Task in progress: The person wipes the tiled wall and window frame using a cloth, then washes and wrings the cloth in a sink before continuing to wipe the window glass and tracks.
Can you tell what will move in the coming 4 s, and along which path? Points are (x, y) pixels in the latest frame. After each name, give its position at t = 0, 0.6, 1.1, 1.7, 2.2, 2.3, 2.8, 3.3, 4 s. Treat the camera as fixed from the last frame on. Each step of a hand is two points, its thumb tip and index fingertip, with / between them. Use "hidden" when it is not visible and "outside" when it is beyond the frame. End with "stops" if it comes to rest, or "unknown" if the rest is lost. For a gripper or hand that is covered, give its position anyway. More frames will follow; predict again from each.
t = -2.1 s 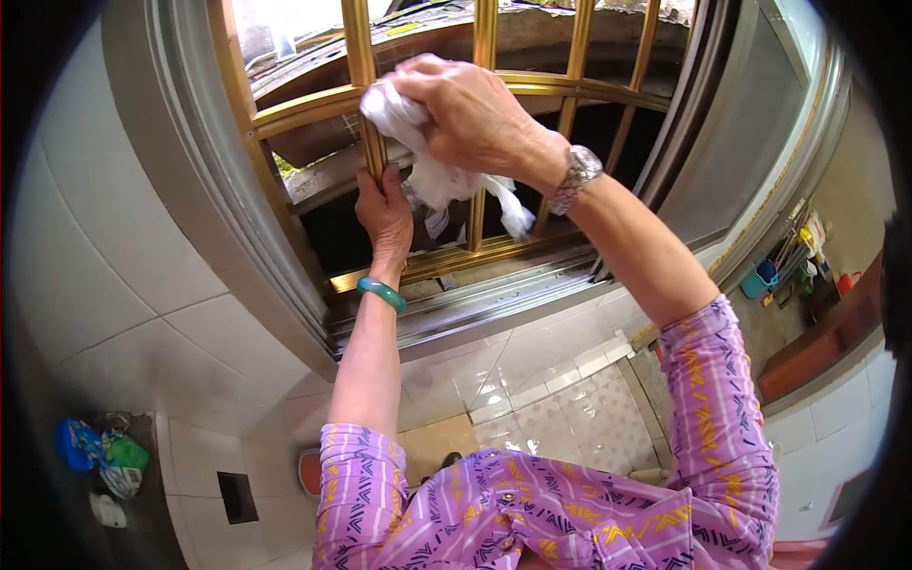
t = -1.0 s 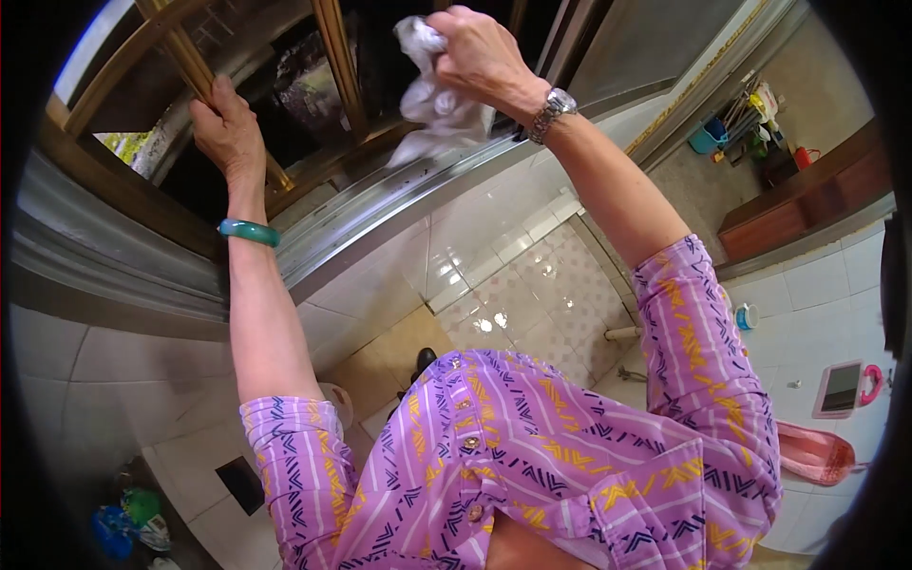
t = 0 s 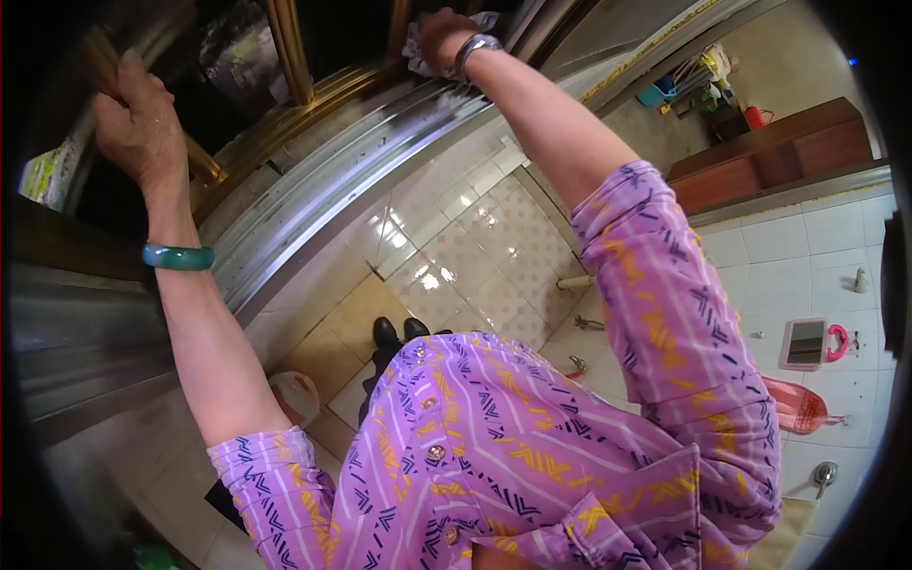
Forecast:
white cleaning cloth: (422, 47) (287, 211) (406, 53) (221, 123) (387, 119) (358, 95) (291, 147) (326, 121) (380, 104)
left hand: (139, 50)/(149, 84) (137, 63)/(146, 89) (164, 70)/(107, 95) (129, 128)/(120, 124) (391, 146)/(384, 93) (411, 151)/(406, 103) (294, 205)/(282, 186) (345, 167)/(335, 150) (412, 160)/(401, 143)
right hand: (420, 44)/(423, 34) (326, 193)/(296, 186) outside outside (420, 73)/(434, 73) (413, 100)/(440, 99) (319, 180)/(340, 174) (389, 111)/(398, 115) (441, 69)/(445, 68)

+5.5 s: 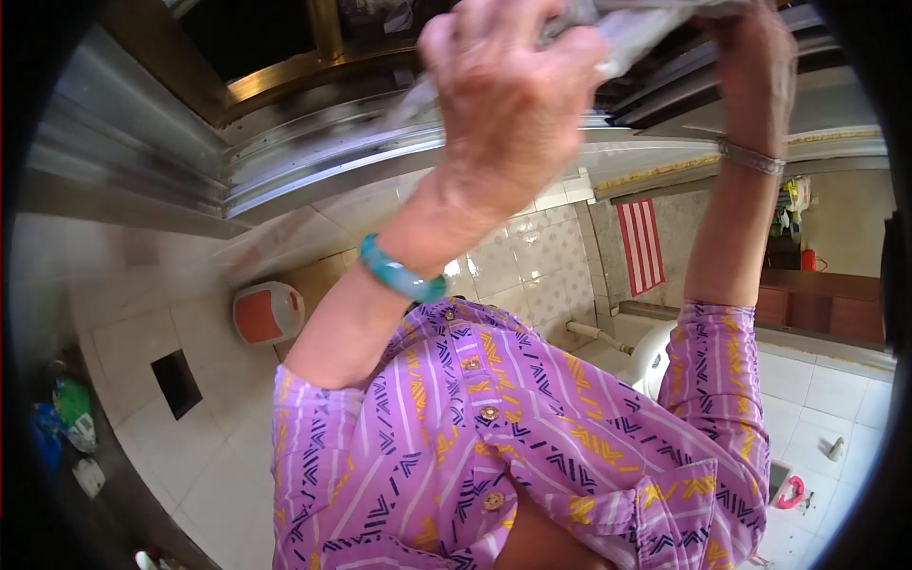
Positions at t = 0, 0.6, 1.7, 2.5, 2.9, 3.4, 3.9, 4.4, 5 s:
white cleaning cloth: (620, 36) (484, 103) (547, 60) (520, 50) (417, 72) (532, 63) (435, 74) stops
left hand: (580, 69)/(572, 50) (410, 103)/(409, 98) (279, 201)/(278, 191) (271, 207)/(268, 199) (272, 224)/(267, 208) (218, 202)/(208, 236) (217, 199)/(209, 232) (213, 216)/(203, 240) (213, 213)/(206, 241)
right hand: outside (479, 87)/(464, 66) (547, 89)/(525, 83) (450, 94)/(434, 98) (286, 161)/(267, 165) (525, 103)/(504, 101) (279, 137)/(246, 138) (342, 129)/(317, 132) (334, 165)/(324, 153)

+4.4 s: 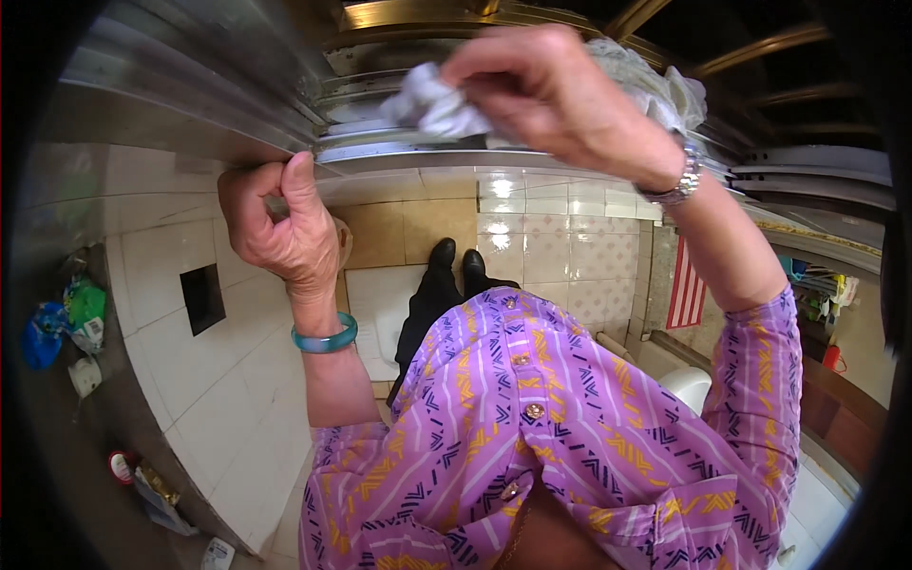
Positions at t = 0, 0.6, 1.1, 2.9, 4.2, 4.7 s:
white cleaning cloth: (606, 78) (597, 70) (672, 112) (734, 78) (760, 256) (709, 325)
sliding mesh window screen: (805, 211) (805, 211) (805, 211) (805, 211) (805, 211) (859, 177)
left hand: (304, 148)/(284, 171) (304, 144)/(287, 172) (313, 153)/(290, 179) (716, 84)/(742, 3) (815, 182)/(812, 97) (822, 188)/(822, 131)
right hand: (482, 98)/(453, 91) (458, 131)/(449, 114) (600, 122)/(588, 116) unknown

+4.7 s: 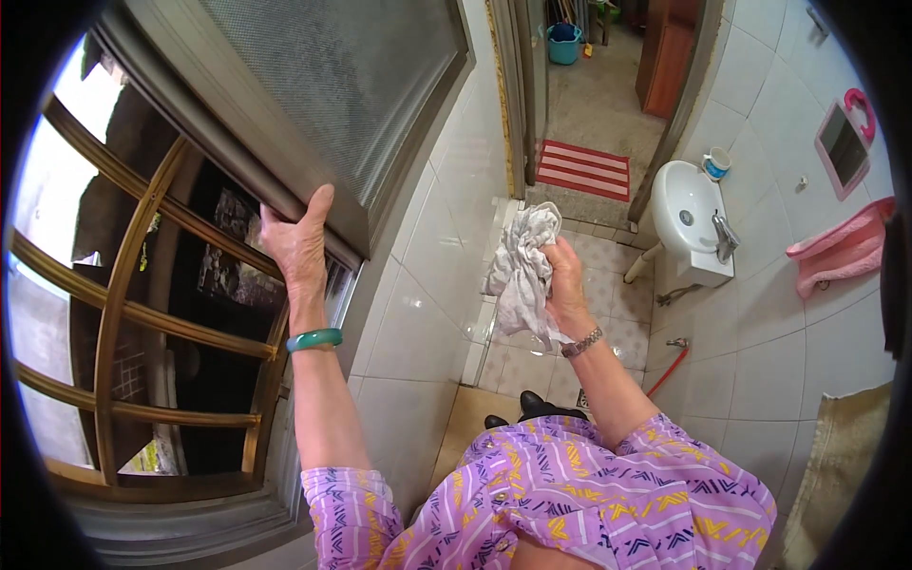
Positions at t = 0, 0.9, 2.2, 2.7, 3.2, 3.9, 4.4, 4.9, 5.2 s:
white cleaning cloth: (523, 271) (496, 143) hidden (402, 215) (510, 148) (637, 145) (635, 174) (650, 201) (664, 184)
sliding mesh window screen: (321, 100) (253, 225) (657, 74) stops
metal faucet lever: (728, 232) (728, 232) (728, 232) (728, 232) (728, 232) (728, 232) (684, 239) (703, 233) (723, 214)
left hand: (329, 187)/(290, 174) (235, 444)/(201, 448) (229, 519)/(232, 522) (405, 348)/(405, 341) (469, 201)/(474, 194) (517, 121)/(516, 121) (608, 164)/(613, 159) (633, 195)/(635, 199) (645, 191)/(644, 193)
right hand: (540, 246)/(535, 237) (497, 117)/(493, 103) unknown

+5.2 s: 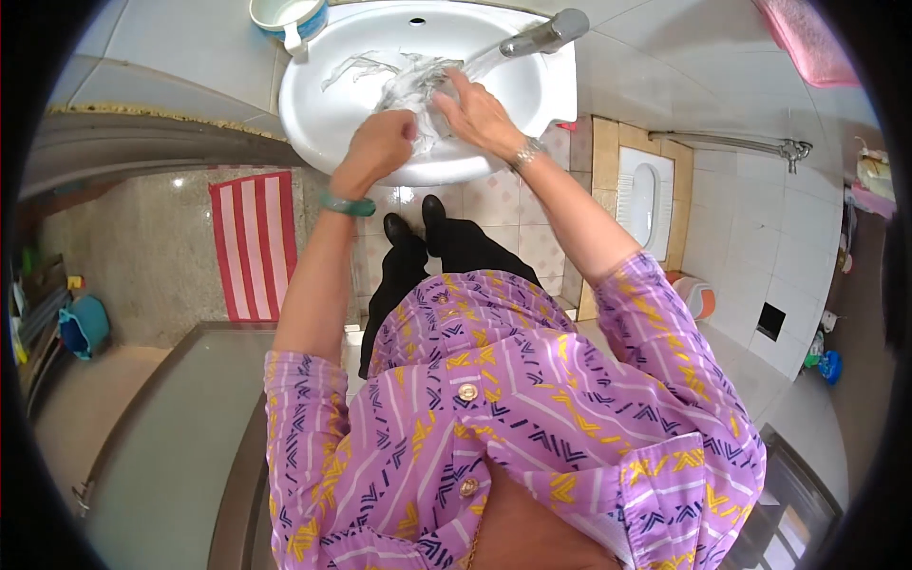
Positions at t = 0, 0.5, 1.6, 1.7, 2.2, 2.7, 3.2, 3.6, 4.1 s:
white cleaning cloth: (413, 93) (405, 88) (423, 91) (414, 100) (386, 75) (375, 82) (349, 74) (398, 86) (377, 85)
left hand: (405, 133)/(404, 133) (375, 73)/(383, 81) (360, 83)/(353, 71) (360, 85)/(348, 68) (368, 61)/(388, 70) (350, 80)/(375, 77) (332, 70)/(356, 81) (355, 84)/(367, 81) (354, 89)/(365, 80)
right hand: (439, 108)/(446, 82) (412, 85)/(422, 89) (496, 75)/(498, 76) (476, 84)/(499, 78) (400, 74)/(409, 80) (317, 69)/(328, 64) (367, 87)/(378, 79) (427, 80)/(436, 79) (393, 71)/(405, 73)

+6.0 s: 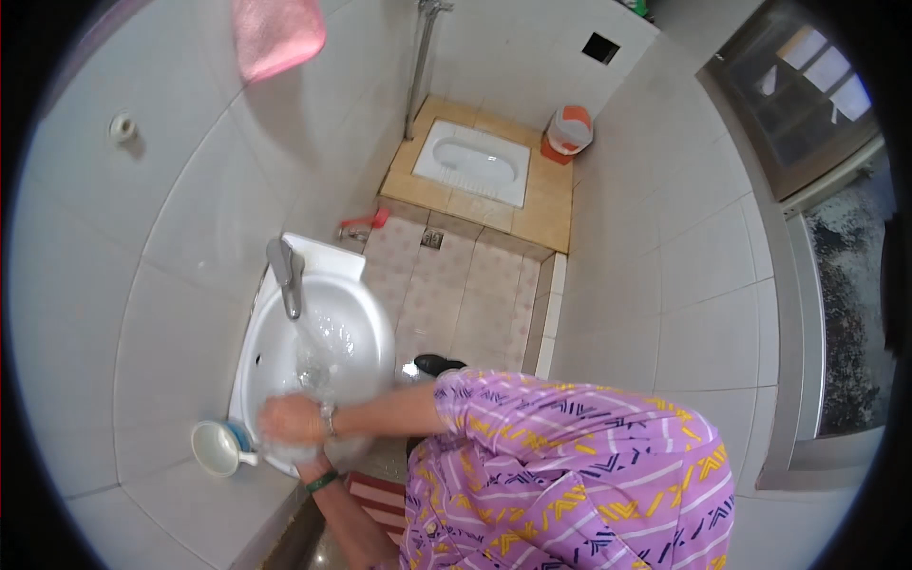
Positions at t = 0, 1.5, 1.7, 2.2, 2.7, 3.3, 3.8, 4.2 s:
white cleaning cloth: (292, 447) (298, 392) (313, 391) (303, 399) (281, 431) (294, 429) (314, 390) (305, 385)
left hand: (305, 408)/(297, 401) (299, 403)/(302, 394) (289, 409)/(302, 403) (298, 399)/(302, 389) (283, 407)/(296, 390) (287, 408)/(299, 394) (300, 405)/(311, 403) (288, 404)/(298, 392)
right hand: (271, 421)/(277, 414) (299, 399)/(308, 389) (326, 371)/(329, 348) (300, 395)/(305, 388) (282, 436)/(285, 423) (300, 449)/(293, 434) (327, 384)/(326, 376) (319, 366)/(320, 357)

